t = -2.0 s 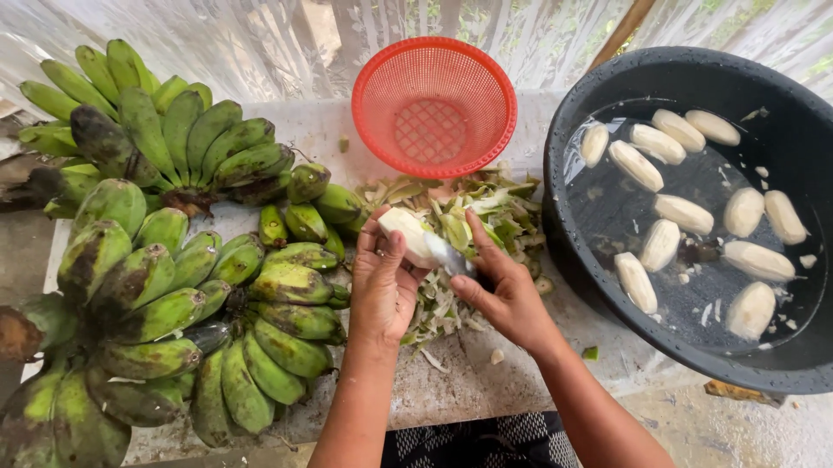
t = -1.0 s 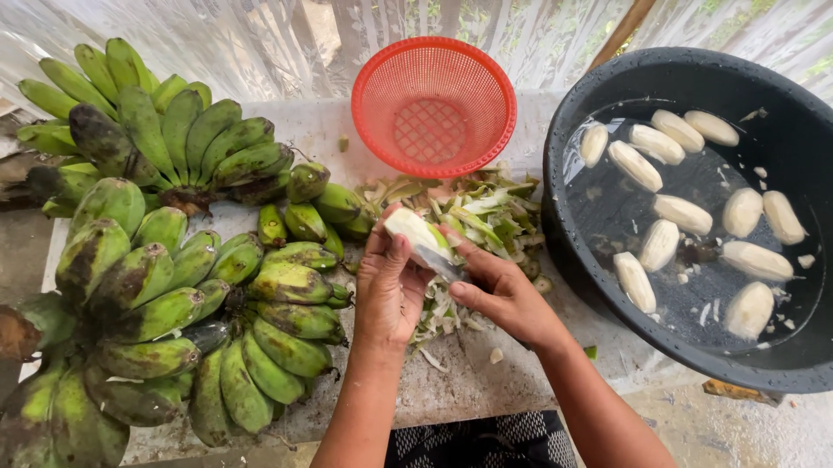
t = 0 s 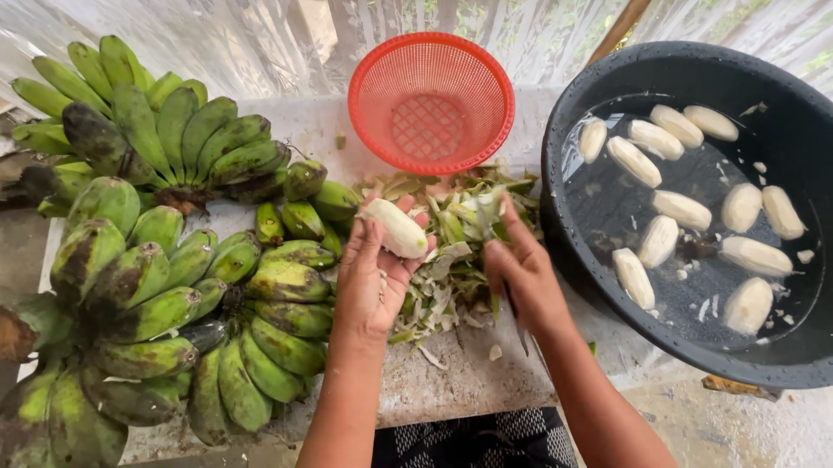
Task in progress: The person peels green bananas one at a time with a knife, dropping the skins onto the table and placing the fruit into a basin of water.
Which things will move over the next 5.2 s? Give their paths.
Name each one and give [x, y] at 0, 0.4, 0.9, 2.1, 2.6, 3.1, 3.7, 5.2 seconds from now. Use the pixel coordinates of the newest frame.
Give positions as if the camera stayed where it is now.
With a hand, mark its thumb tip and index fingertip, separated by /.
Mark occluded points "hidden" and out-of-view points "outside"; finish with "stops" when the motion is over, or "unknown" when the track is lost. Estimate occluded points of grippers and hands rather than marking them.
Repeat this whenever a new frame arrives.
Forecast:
peeled banana: [394, 227] [411, 234] [414, 236] [423, 233] [428, 237] [435, 228] [429, 233] [433, 235]
knife with dark handle: [502, 276] [449, 277] [454, 279] [470, 219] [471, 230] [449, 263] [472, 236] [479, 213]
left hand: [369, 222]/[377, 193] [387, 228]/[397, 207] [392, 230]/[401, 206] [408, 204]/[427, 192] [415, 211]/[430, 198] [422, 206]/[440, 192] [410, 205]/[433, 193] [416, 213]/[438, 197]
right hand: [489, 247]/[501, 198] [439, 299]/[441, 236] [447, 300]/[443, 245] [465, 225]/[475, 231] [470, 239]/[478, 250] [447, 270]/[446, 259] [471, 245]/[482, 253] [485, 221]/[489, 239]

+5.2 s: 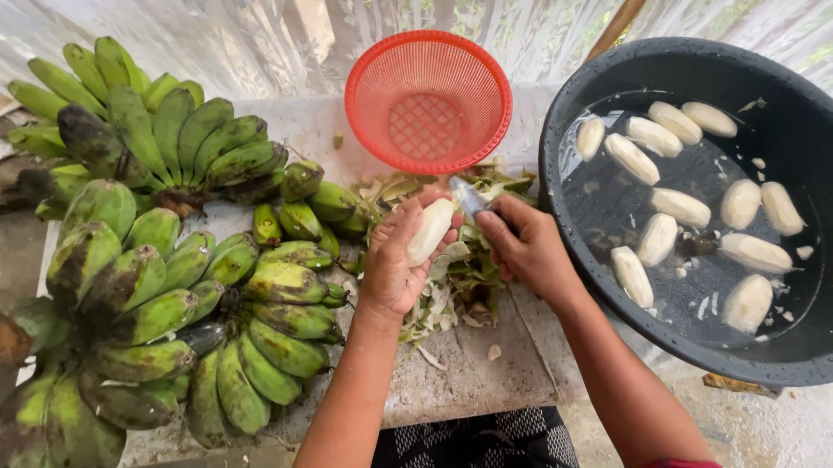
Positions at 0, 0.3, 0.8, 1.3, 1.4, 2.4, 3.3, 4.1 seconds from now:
knife with dark handle: [478, 208] [474, 217] [462, 234] [463, 228] [466, 217] [468, 225] [469, 232] [476, 212]
right hand: [483, 216]/[487, 234] [478, 221]/[477, 239] [471, 243]/[469, 254] [471, 238]/[472, 252] [469, 232]/[474, 244] [468, 236]/[475, 243] [472, 244]/[483, 246] [475, 222]/[486, 236]

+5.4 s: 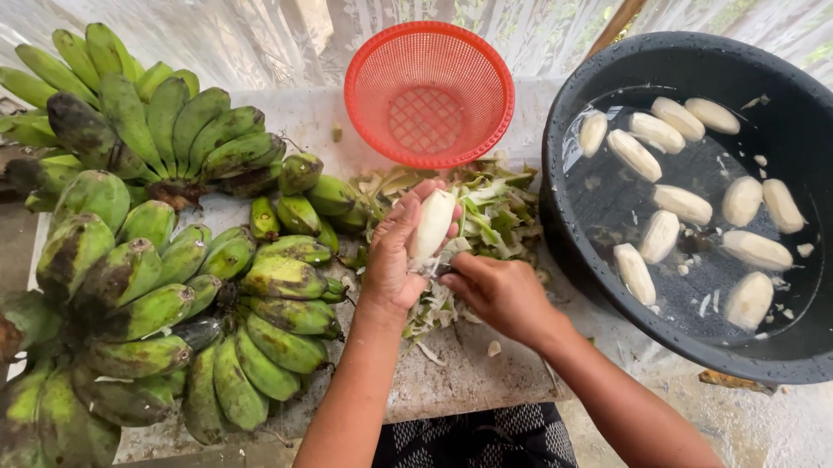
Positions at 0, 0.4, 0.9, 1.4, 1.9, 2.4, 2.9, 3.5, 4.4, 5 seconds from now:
knife with dark handle: [445, 266] [443, 258] [461, 227] [477, 216] [478, 211] [452, 256] [472, 220] [457, 247] [438, 272] [462, 246]
left hand: [416, 202]/[435, 184] [419, 204]/[434, 183] [412, 202]/[432, 187] [423, 207]/[436, 192] [418, 212]/[425, 180] [417, 213]/[412, 183] [417, 207]/[429, 197] [386, 199]/[428, 198] [416, 202]/[431, 183] [414, 203]/[423, 185]
right hand: [445, 282]/[456, 275] [442, 272]/[454, 265] [460, 240]/[470, 236] [472, 229]/[482, 227] [475, 223]/[489, 229] [455, 272]/[461, 266] [469, 234]/[485, 235] [459, 262]/[459, 259] [442, 283]/[457, 275] [460, 259]/[476, 256]

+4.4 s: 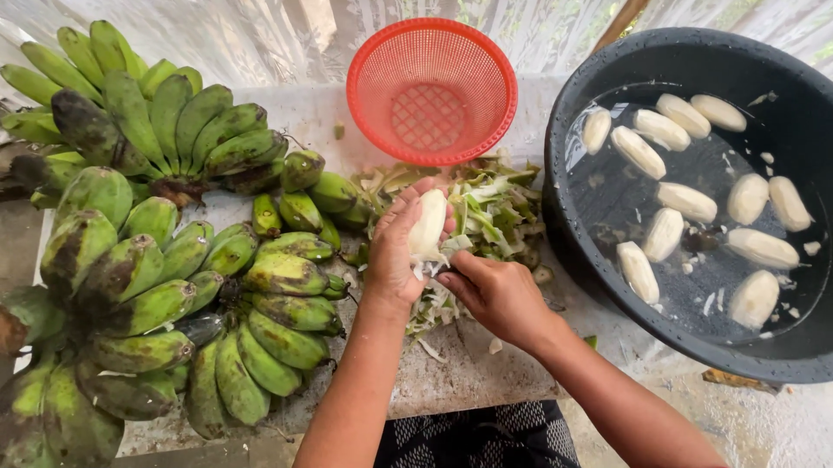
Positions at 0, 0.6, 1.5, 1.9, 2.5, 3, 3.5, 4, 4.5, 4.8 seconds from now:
peeled banana: [427, 225] [426, 222] [438, 225] [416, 211] [430, 239] [434, 249] [436, 252] [429, 245] [426, 234] [427, 237]
knife with dark handle: [439, 269] [463, 243] [493, 256] [492, 275] [461, 252] [497, 251] [482, 268] [486, 243] [434, 286] [468, 228]
left hand: [417, 199]/[432, 180] [415, 201]/[424, 182] [425, 215]/[441, 191] [425, 206]/[419, 179] [416, 226]/[427, 205] [439, 265]/[415, 204] [451, 275]/[416, 203] [409, 230]/[432, 209] [412, 220]/[426, 195] [414, 226]/[432, 197]
right hand: [442, 280]/[458, 273] [461, 257]/[477, 254] [489, 240]/[479, 229] [485, 277]/[466, 249] [460, 271]/[458, 215] [502, 265]/[478, 209] [466, 286]/[466, 224] [491, 239]/[482, 250] [442, 292]/[460, 293] [477, 236]/[487, 248]

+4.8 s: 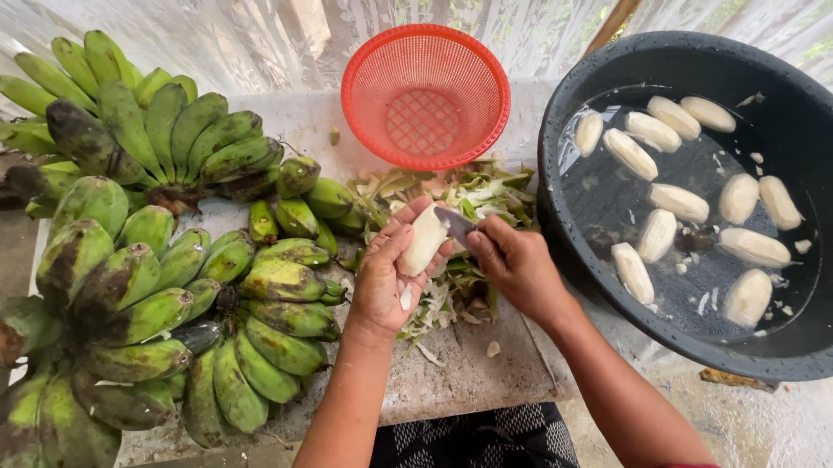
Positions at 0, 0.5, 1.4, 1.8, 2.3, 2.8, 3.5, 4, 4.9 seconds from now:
peeled banana: [422, 239] [427, 238] [421, 234] [434, 244] [436, 249] [434, 250] [432, 243] [427, 244] [434, 244]
knife with dark handle: [462, 229] [472, 227] [444, 265] [491, 248] [474, 238] [471, 238] [504, 266] [474, 258] [481, 258]
left hand: [409, 228]/[426, 199] [396, 219]/[427, 197] [407, 227]/[424, 200] [431, 256]/[424, 203] [432, 272]/[436, 222] [448, 280]/[417, 209] [443, 274]/[408, 198] [447, 269]/[410, 196] [453, 272]/[413, 196]
right hand: [472, 238]/[482, 249] [482, 231]/[490, 246] [452, 271]/[468, 271] [489, 243]/[471, 214] [479, 251]/[462, 219] [477, 261]/[466, 221] [499, 241]/[471, 219] [464, 280]/[462, 220] [477, 280]/[473, 219]

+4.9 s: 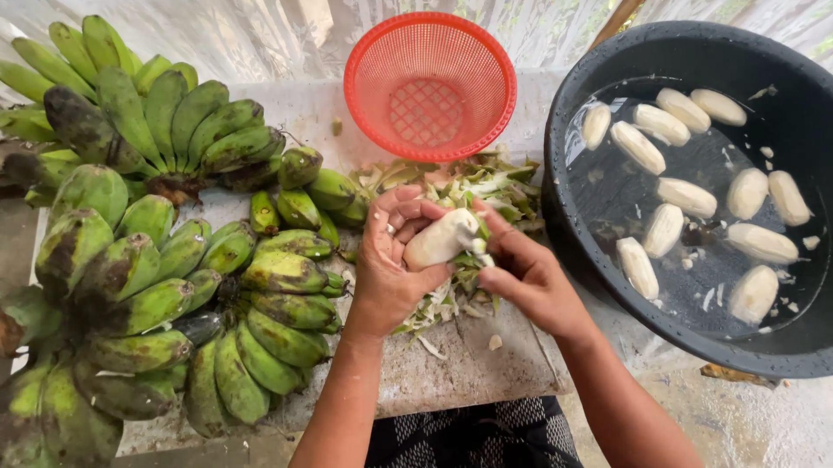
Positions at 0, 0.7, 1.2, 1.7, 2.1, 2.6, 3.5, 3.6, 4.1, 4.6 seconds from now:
peeled banana: [440, 239] [434, 241] [413, 227] [672, 135] [678, 161] [686, 193] stops
knife with dark handle: [487, 254] [507, 276] [504, 262] [715, 195] [576, 214] [501, 230] [495, 263] [514, 257] [515, 265] [503, 261]
small bunch of green bananas: [312, 190] [312, 190] [312, 190] [312, 190] [320, 193] [340, 171] [339, 217] [330, 215] [335, 197] [330, 199]
single green banana: hidden hidden hidden hidden hidden hidden [462, 249] [491, 247] [485, 229] [453, 240]
left hand: [458, 268]/[419, 190] [450, 272]/[404, 196] [376, 218]/[411, 201] [413, 222]/[399, 201] [321, 184]/[299, 132] [336, 167]/[329, 107] [306, 191]/[324, 169] [298, 183]/[311, 165] [331, 182]/[302, 153] [450, 269]/[438, 223]
right hand: [482, 276]/[479, 214] [494, 263]/[480, 202] [486, 234]/[469, 205] [669, 173]/[709, 132] [579, 197]/[552, 180] [467, 229]/[463, 187] [498, 259]/[454, 227] [518, 258]/[469, 229] [487, 262]/[478, 246] [476, 275]/[472, 241]

